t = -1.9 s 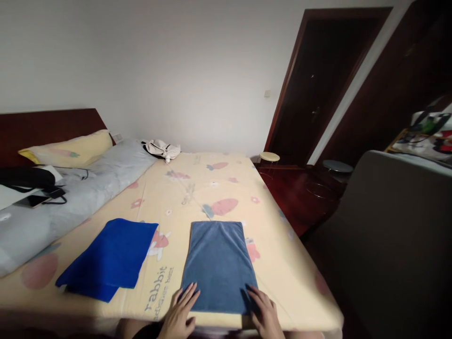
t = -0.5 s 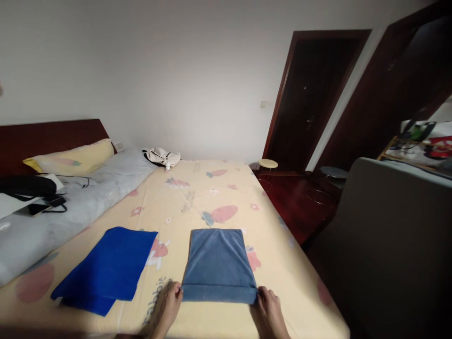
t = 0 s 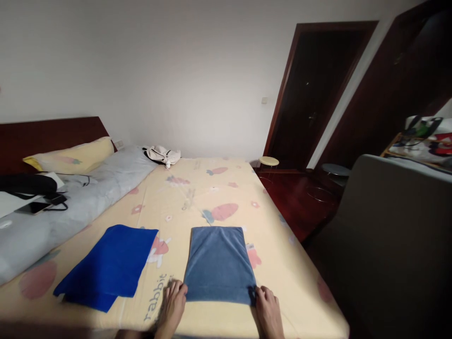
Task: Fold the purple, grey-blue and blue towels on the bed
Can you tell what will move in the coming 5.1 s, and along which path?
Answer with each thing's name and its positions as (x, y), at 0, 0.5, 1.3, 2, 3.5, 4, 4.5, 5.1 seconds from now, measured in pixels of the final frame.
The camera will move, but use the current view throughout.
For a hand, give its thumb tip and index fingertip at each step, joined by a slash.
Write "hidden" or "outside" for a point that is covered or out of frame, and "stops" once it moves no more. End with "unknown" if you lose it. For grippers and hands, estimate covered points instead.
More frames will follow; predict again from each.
grey-blue towel: (220, 265) (219, 265) (220, 265) (219, 264) (219, 275) stops
left hand: (179, 295)/(187, 294) (191, 294)/(196, 282) (190, 295)/(195, 296) (176, 299)/(186, 295) (196, 304)/(205, 302) (199, 307)/(205, 302) (183, 314)/(192, 293) (180, 296)/(182, 287)
right hand: (259, 298)/(252, 291) (244, 293)/(244, 288) (248, 298)/(245, 295) (258, 304)/(250, 300) (241, 304)/(235, 298) (235, 308)/(228, 300) (261, 315)/(254, 296) (263, 304)/(261, 305)

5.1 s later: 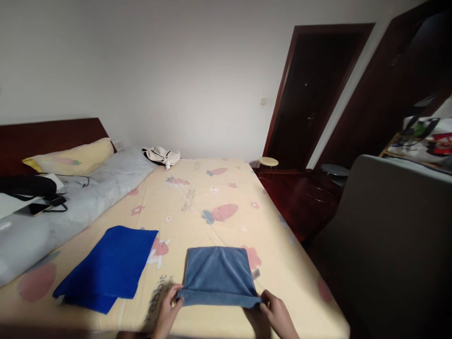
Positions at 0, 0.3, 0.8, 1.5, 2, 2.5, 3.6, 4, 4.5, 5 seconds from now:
grey-blue towel: (219, 278) (219, 280) (218, 278) (219, 280) (219, 278) (218, 283) (218, 279) (218, 280) (218, 277) (214, 287)
left hand: (181, 297)/(182, 288) (181, 293)/(181, 284) (206, 303)/(215, 296) (186, 310)/(193, 292) (178, 307)/(190, 290) (180, 298)/(182, 289) (206, 298)/(216, 283) (186, 304)/(196, 283) (183, 297)/(194, 282) (181, 290)/(184, 277)
right hand: (263, 304)/(262, 306) (258, 297)/(255, 295) (238, 295)/(232, 292) (252, 304)/(247, 299) (258, 311)/(246, 292) (254, 300)/(252, 293) (232, 300)/(221, 285) (252, 305)/(241, 284) (250, 294)/(242, 282) (250, 287)/(248, 276)

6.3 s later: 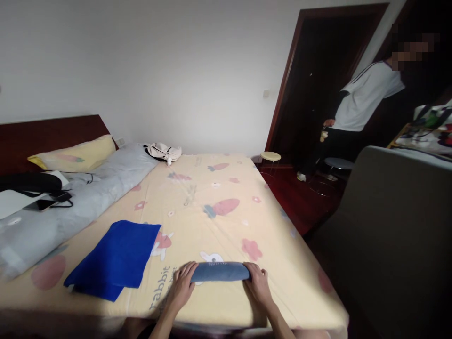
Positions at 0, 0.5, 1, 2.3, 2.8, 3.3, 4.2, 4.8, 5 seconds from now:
grey-blue towel: (220, 272) (221, 262) (221, 282) (300, 256) (304, 261) stops
bright blue towel: (118, 254) (118, 254) (118, 254) (118, 254) (117, 258) (117, 254) (223, 275) (234, 273) (235, 274)
left hand: (187, 283)/(198, 264) (212, 281)/(212, 271) (225, 290)/(225, 284) (218, 305)/(224, 293) (143, 280)/(140, 271) (139, 257)/(139, 256) (182, 274)/(185, 267) (206, 277)/(210, 273) (205, 280)/(209, 278)
right hand: (249, 279)/(242, 266) (235, 255)/(229, 247) (229, 277)/(220, 267) (334, 295)/(319, 284) unknown

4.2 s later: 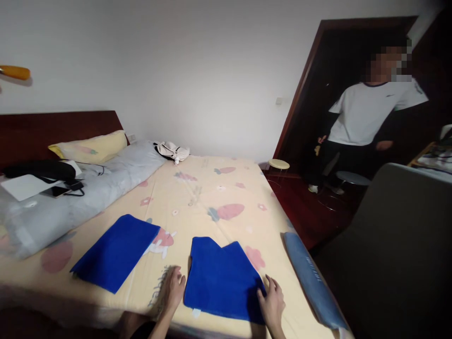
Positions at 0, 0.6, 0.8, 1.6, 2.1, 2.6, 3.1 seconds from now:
bright blue towel: (223, 281) (236, 281) (236, 281) (226, 282) (220, 286) (218, 283) (222, 282)
left hand: (182, 274)/(185, 268) (205, 280)/(210, 277) (205, 283)/(209, 282) (178, 267)/(177, 270) (149, 266)/(151, 261) (171, 249)/(177, 247) (165, 243)/(170, 235)
right hand: (259, 285)/(262, 276) (209, 272)/(207, 277) (208, 274)/(209, 278) (277, 276)/(278, 279) (281, 282)/(279, 273) (264, 257)/(265, 255) unknown

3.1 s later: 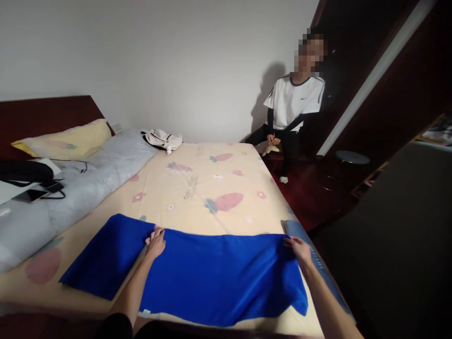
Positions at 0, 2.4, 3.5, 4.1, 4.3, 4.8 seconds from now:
bright blue towel: (223, 277) (220, 268) stops
left hand: (162, 241)/(167, 231) (146, 282)/(146, 275) (195, 281)/(198, 261) (159, 281)/(155, 267) (157, 280)/(157, 265) (209, 249)/(211, 237)

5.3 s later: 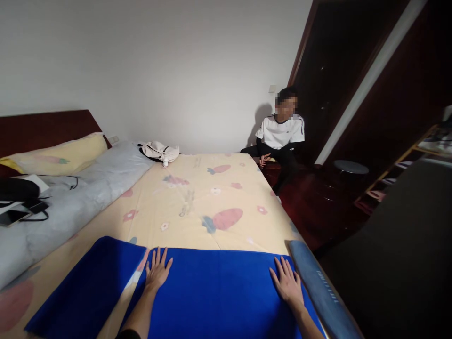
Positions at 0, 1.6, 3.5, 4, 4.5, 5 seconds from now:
bright blue towel: (220, 295) (220, 295) (220, 295) (219, 285) (221, 276) (214, 275)
left hand: (169, 258)/(165, 247) (172, 316)/(172, 295) (221, 265)/(226, 263) (222, 251)/(219, 244) (209, 227)/(207, 223) (159, 242)/(161, 238)
right hand: (270, 271)/(275, 258) (272, 329)/(270, 305) unknown

